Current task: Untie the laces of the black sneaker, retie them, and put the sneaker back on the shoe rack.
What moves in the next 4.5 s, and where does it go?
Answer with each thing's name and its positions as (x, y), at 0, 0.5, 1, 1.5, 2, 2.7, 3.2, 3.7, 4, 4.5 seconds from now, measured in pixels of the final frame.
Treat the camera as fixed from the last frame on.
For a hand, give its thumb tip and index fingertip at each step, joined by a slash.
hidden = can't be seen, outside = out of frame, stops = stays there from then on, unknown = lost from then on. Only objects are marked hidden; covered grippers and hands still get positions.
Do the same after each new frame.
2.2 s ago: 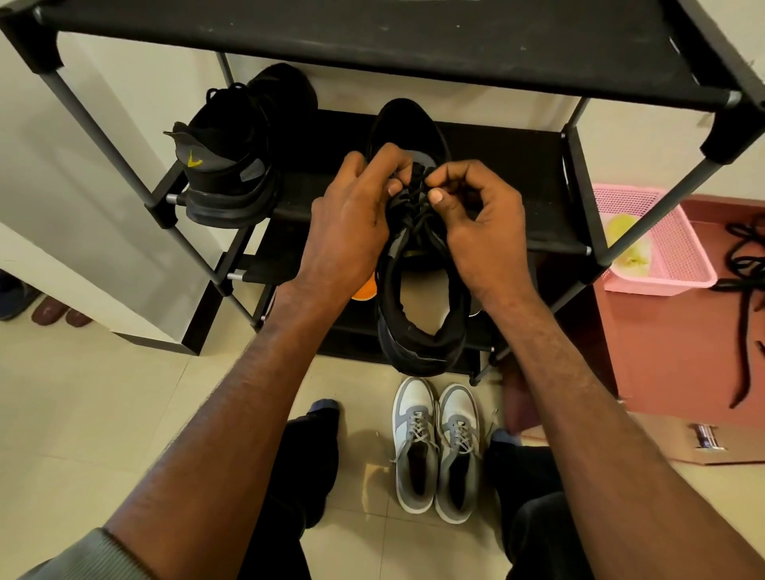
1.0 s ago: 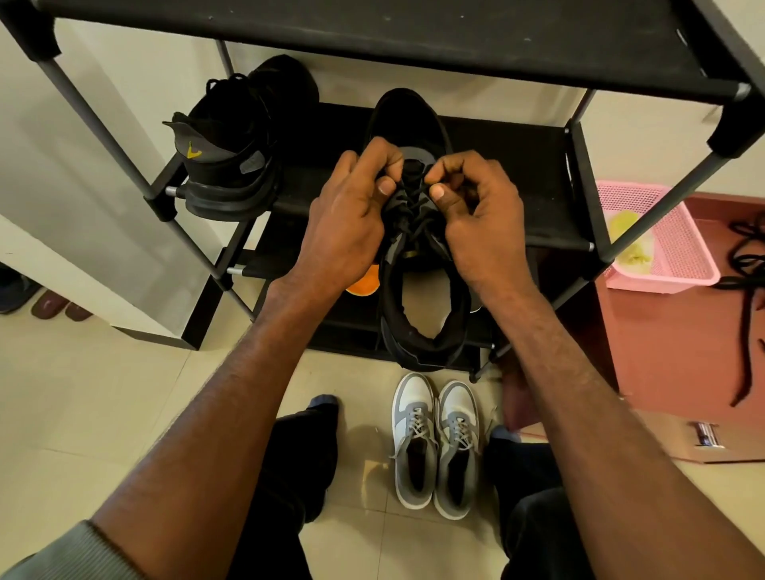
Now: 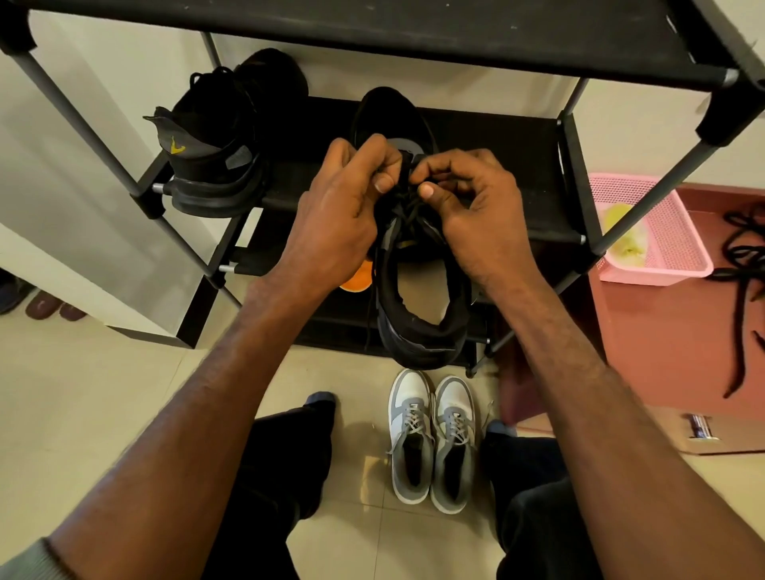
left hand: (372, 178)/(390, 180) (381, 182)/(393, 177) (377, 188)/(387, 175) (383, 194)/(400, 184) (381, 185)/(400, 162) (369, 177)/(388, 166) (374, 183)/(390, 183) (368, 188)/(383, 174) (376, 178)/(391, 167) (366, 173)/(384, 175)
right hand: (423, 191)/(415, 175) (435, 185)/(421, 178) (438, 198)/(434, 185) (424, 203)/(419, 194) (435, 190)/(429, 170) (431, 192)/(424, 177) (432, 187)/(423, 183) (443, 186)/(437, 176) (436, 185)/(427, 169) (438, 182)/(427, 184)

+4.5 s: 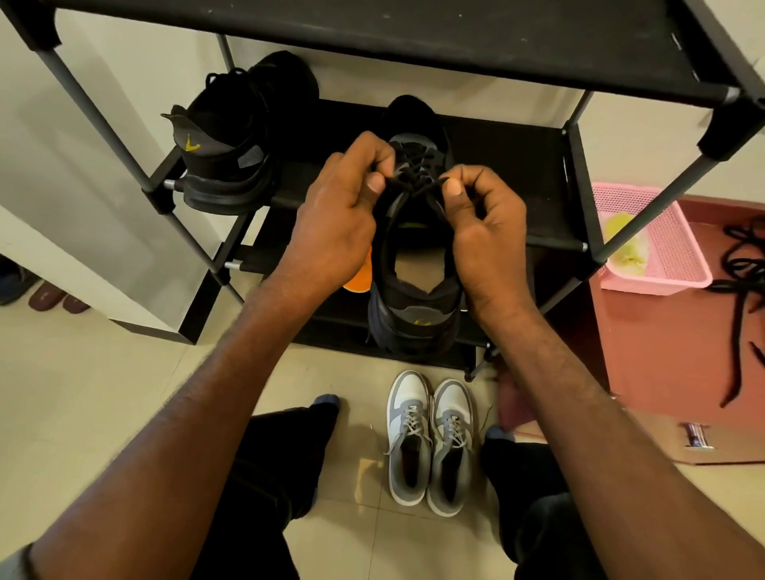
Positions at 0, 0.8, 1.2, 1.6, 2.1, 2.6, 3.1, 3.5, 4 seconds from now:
black sneaker with yellow logo: (414, 227) (418, 226) (419, 225) (416, 225) (418, 229) (416, 231) (421, 240) (420, 241) (423, 247)
left hand: (378, 177)/(395, 178) (379, 182)/(391, 184) (378, 189)/(385, 179) (378, 189)/(389, 179) (322, 157)/(337, 160) (307, 177)/(321, 175) (309, 159)/(297, 152) (313, 158)/(297, 157) (362, 77)/(363, 108)
right hand: (446, 187)/(435, 189) (443, 190)/(437, 183) (462, 187)/(454, 171) (444, 189)/(436, 177) (522, 167)/(500, 162) (526, 200)/(509, 167) (559, 184)/(559, 177) (546, 191)/(548, 197) (528, 131)/(498, 128)

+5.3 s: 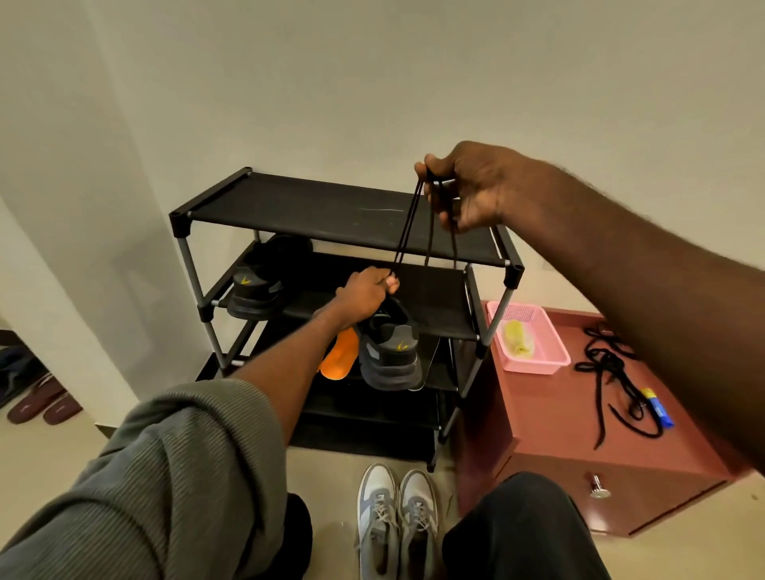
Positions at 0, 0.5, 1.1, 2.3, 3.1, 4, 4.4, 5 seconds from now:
left hand: (395, 281)/(399, 293) (386, 281)/(394, 293) (389, 282)/(393, 293) (389, 288)/(391, 298) (385, 282)/(396, 287) (382, 320)/(392, 328) (356, 336)/(371, 312) (354, 340)/(363, 322)
right hand: (429, 171)/(417, 174) (433, 134)/(421, 148) (402, 296)/(396, 296) (417, 298)/(410, 289) (393, 338)/(404, 312) (388, 355)/(405, 332) (377, 335)/(387, 320) (377, 344)/(402, 285)

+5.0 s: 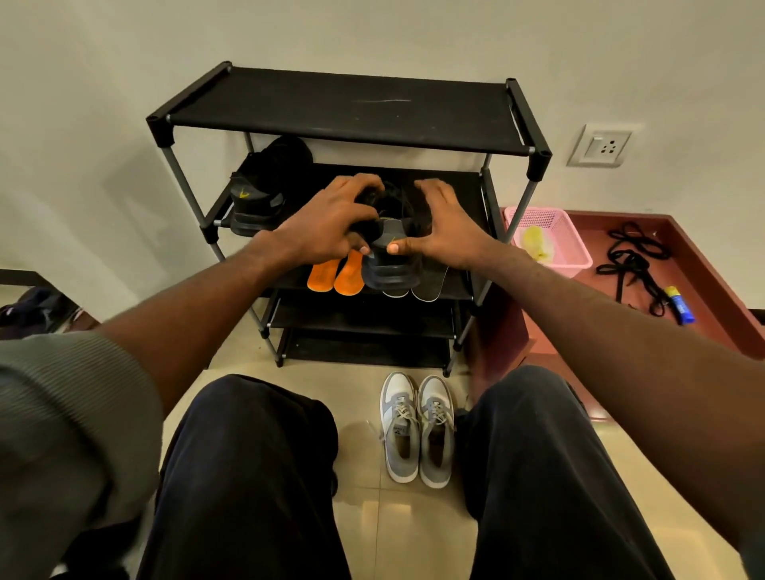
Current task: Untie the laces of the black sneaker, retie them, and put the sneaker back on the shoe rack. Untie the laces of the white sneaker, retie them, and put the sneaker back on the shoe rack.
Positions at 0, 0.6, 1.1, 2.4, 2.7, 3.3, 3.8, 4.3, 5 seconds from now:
black sneaker with yellow logo: (391, 236) (388, 234) (351, 195) (323, 190) stops
white and grey sneaker: (400, 427) (400, 427) (400, 427) (400, 427) (400, 427) (399, 416) (396, 415) (404, 395) (405, 253)
left hand: (364, 248)/(372, 228) (358, 236)/(366, 216) (262, 214)/(248, 176) (286, 244)/(271, 211) (390, 350)/(390, 343) (402, 424)/(389, 423) (391, 412)/(385, 415) (398, 379)/(385, 377) (388, 255)/(377, 251)
right hand: (388, 249)/(412, 186) (386, 240)/(398, 217) (340, 208)/(347, 195) (335, 217)/(351, 187) (424, 353)/(413, 350) (408, 447)/(408, 436) (407, 419)/(411, 404) (422, 382)/(426, 383) (419, 257)/(434, 251)

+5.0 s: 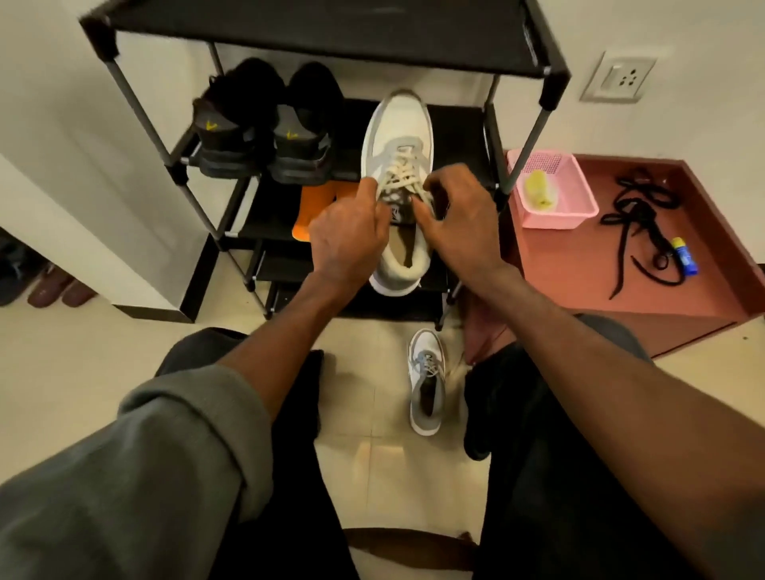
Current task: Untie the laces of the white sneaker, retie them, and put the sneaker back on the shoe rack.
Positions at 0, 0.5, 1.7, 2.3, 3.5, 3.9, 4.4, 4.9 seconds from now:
white and grey sneaker: (398, 194) (395, 176) stops
left hand: (380, 196)/(367, 192) (386, 197)/(372, 167) (386, 182)/(384, 158) (382, 156)/(392, 152) (374, 157)/(382, 157) (384, 182)/(386, 155) stops
right hand: (414, 198)/(431, 192) (406, 199)/(417, 181) (408, 169)/(411, 156) (402, 192)/(419, 164) (401, 187)/(417, 162) (404, 170)/(411, 150) (417, 162)/(410, 155) (416, 169)/(411, 153)

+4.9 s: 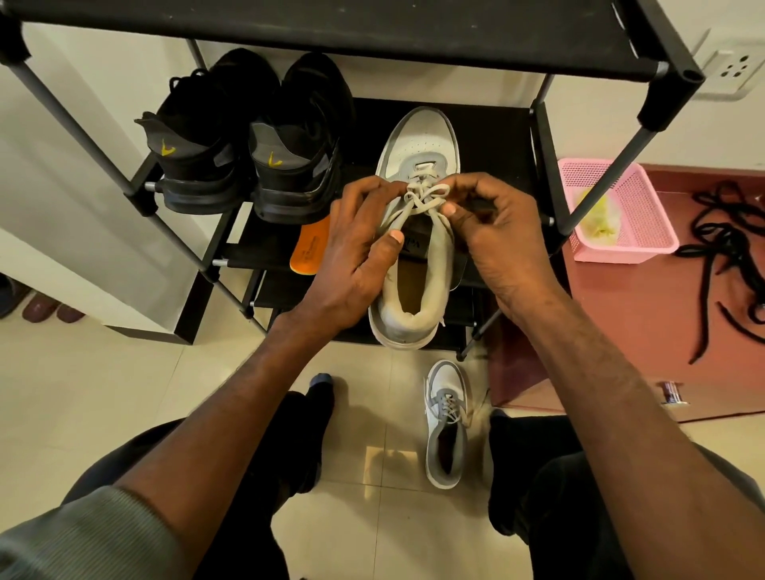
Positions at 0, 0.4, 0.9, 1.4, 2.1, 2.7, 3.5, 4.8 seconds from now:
left hand: (398, 232)/(404, 189) (388, 199)/(405, 190) (393, 192)/(410, 187) (393, 182)/(393, 182) (387, 188)/(398, 182) (395, 199)/(403, 178) (358, 177)/(370, 173) (347, 174)/(364, 176)
right hand: (445, 209)/(437, 187) (444, 201)/(437, 189) (449, 199)/(450, 185) (429, 214)/(424, 198) (443, 206)/(438, 183) (451, 194)/(442, 188) (449, 191)/(451, 171) (478, 182)/(467, 180)

